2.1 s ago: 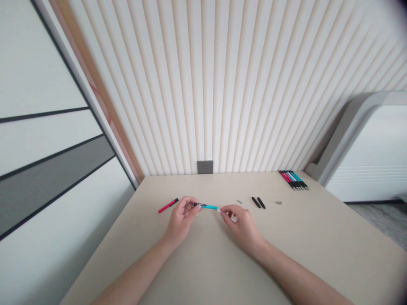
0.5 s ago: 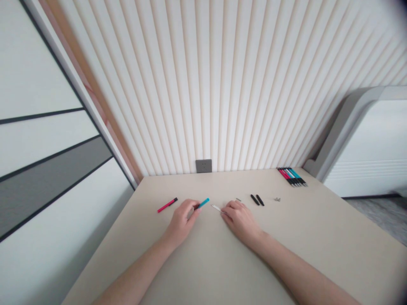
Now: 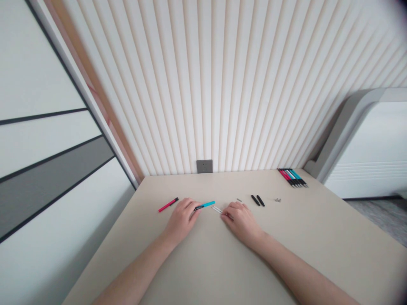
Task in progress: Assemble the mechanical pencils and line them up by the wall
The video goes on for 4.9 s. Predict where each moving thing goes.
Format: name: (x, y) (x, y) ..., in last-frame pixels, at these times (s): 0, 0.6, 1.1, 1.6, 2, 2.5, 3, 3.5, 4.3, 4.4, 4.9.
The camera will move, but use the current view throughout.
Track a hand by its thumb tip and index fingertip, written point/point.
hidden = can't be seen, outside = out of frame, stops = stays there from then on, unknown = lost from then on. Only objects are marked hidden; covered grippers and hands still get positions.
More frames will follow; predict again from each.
thin white lead tube: (219, 209) (222, 208) (231, 199) (228, 202) (227, 212) (226, 213) (224, 209) (223, 203) stops
small metal spring: (239, 200) (239, 200) (239, 200) (239, 200) (239, 200) (239, 200) hidden hidden (229, 200) stops
right hand: (224, 215)/(224, 218) (228, 208)/(226, 212) (233, 198)/(233, 198) (228, 203)/(227, 203) (222, 213)/(222, 216) (221, 213)/(224, 219) (224, 211)/(223, 212) (237, 195)/(233, 193) (232, 201)/(230, 203) stops

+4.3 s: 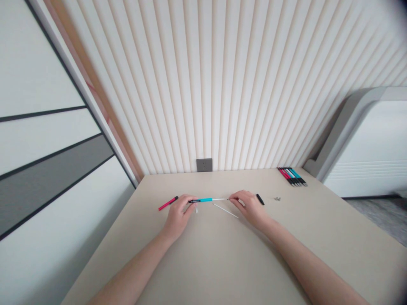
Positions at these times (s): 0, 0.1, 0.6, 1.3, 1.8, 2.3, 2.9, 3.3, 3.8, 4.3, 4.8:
black pencil grip: (254, 199) (254, 199) (254, 199) (254, 199) (254, 199) (254, 199) (253, 196) (253, 195) (238, 192) (231, 196) (230, 197)
right hand: (232, 200)/(230, 202) (232, 200)/(229, 202) (231, 201)/(229, 202) (232, 199)/(230, 201) (231, 201)/(229, 202) (227, 205)/(224, 202) (234, 196)/(231, 191) (253, 197)/(252, 196) (240, 189)/(241, 190) (236, 194)/(236, 194) (236, 195)/(235, 195)

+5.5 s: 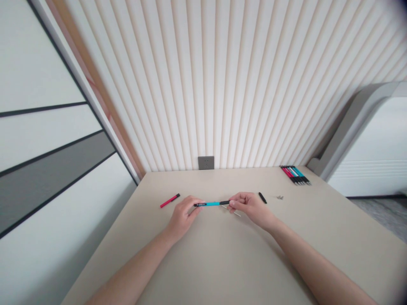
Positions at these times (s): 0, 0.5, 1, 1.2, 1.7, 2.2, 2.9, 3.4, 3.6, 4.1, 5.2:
silver cone tip: (279, 197) (279, 197) (279, 197) (279, 197) (279, 197) (279, 197) (279, 197) (262, 199) (255, 200) (237, 202) (237, 208)
right hand: (230, 203)/(229, 205) (228, 205)/(226, 199) (228, 205)/(226, 198) (229, 202)/(230, 212) (231, 201)/(231, 216) (230, 203)/(231, 216) (228, 209)/(225, 210) (277, 194)/(277, 192) (277, 195)/(278, 197) (238, 204)/(235, 203) (237, 207)/(236, 211)

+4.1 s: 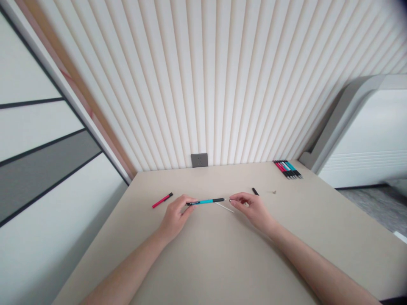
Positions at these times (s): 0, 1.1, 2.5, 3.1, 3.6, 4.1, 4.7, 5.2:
blue pencil barrel: (201, 202) (206, 207) (204, 206) (206, 210) (202, 201) (205, 204) (211, 210) (211, 212)
black pencil grip: (219, 200) (223, 206) (222, 204) (224, 209) (213, 216) (210, 225) (211, 237) (211, 239)
silver cone tip: (230, 200) (231, 206) (230, 203) (231, 209) hidden hidden (210, 247) (208, 249)
left hand: (194, 206)/(197, 203) (199, 212)/(201, 209) (198, 209)/(200, 208) (199, 212)/(202, 209) (197, 201)/(191, 187) (209, 213)/(201, 187) (214, 223)/(211, 192) (214, 224)/(211, 196)
right hand: (232, 201)/(229, 201) (231, 204)/(230, 208) (231, 207)/(228, 203) (231, 206)/(233, 220) (219, 223)/(220, 236) (212, 236)/(220, 247) (211, 234)/(215, 242) (210, 233)/(216, 242)

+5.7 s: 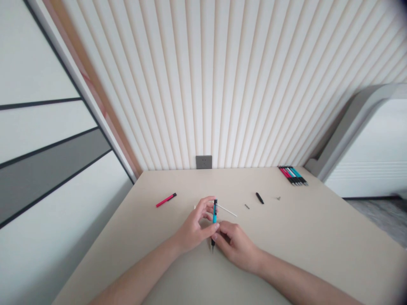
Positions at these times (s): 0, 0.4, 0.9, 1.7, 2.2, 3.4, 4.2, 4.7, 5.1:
blue pencil barrel: (215, 215) (214, 206) (283, 164) (276, 171) (280, 171) stops
red pencil barrel: (167, 200) (167, 200) (167, 200) (167, 200) (167, 200) (172, 195) (176, 191) (189, 196) (192, 199)
black pencil grip: (213, 240) hidden hidden (282, 179) hidden hidden hidden hidden hidden
small white plastic plunger: (195, 207) (195, 207) (195, 207) (195, 207) (195, 207) (195, 207) (195, 207) (202, 208) (209, 208)
left hand: (217, 225)/(216, 200) (213, 218)/(206, 191) (208, 218)/(217, 214) (208, 219)/(216, 216) (208, 220)/(216, 216) (173, 192)/(175, 188) (176, 192)/(181, 184) (187, 198)/(195, 191) (191, 202)/(203, 191)
right hand: (214, 235)/(218, 244) (217, 229)/(216, 237) (285, 175)/(284, 180) (285, 182)/(284, 182) (287, 181)/(288, 185) (271, 180)/(268, 179) (225, 214)/(220, 212) (194, 210)/(196, 213) (210, 218)/(203, 217)

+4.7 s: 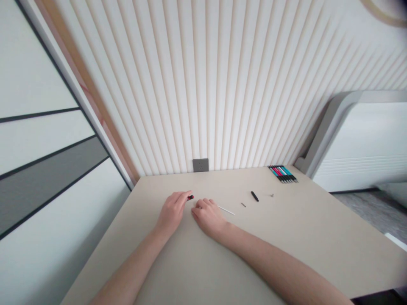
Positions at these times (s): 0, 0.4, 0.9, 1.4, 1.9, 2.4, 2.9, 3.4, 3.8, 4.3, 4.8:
red pencil barrel: (188, 198) (191, 200) (202, 203) (205, 204) (207, 203) (214, 207) (213, 211) (206, 208) (203, 203) (207, 209) (207, 209)
thin white lead tube: (226, 210) (226, 210) (226, 210) (226, 210) (226, 210) (226, 210) (226, 210) (219, 206) (220, 205) (228, 196) (225, 207)
small white plastic plunger: (201, 209) (208, 209) (216, 209) (216, 211) (219, 208) hidden hidden hidden hidden hidden hidden
left hand: (186, 200)/(193, 193) (190, 203)/(201, 193) (197, 200)/(197, 194) (199, 201)/(199, 197) (201, 203)/(201, 199) (208, 215)/(209, 217) (210, 217)/(212, 216) (202, 212)/(205, 210) (201, 207)/(203, 206) (204, 213)/(206, 211) (203, 212)/(205, 210)
right hand: (193, 212)/(195, 215) (209, 218)/(202, 218) (219, 210)/(214, 205) (220, 212)/(214, 206) (219, 210)/(215, 205) (223, 202)/(221, 200) (219, 209)/(217, 206) (221, 210)/(220, 213) (225, 207)/(223, 211) (231, 195)/(229, 195) (219, 211)/(219, 213)

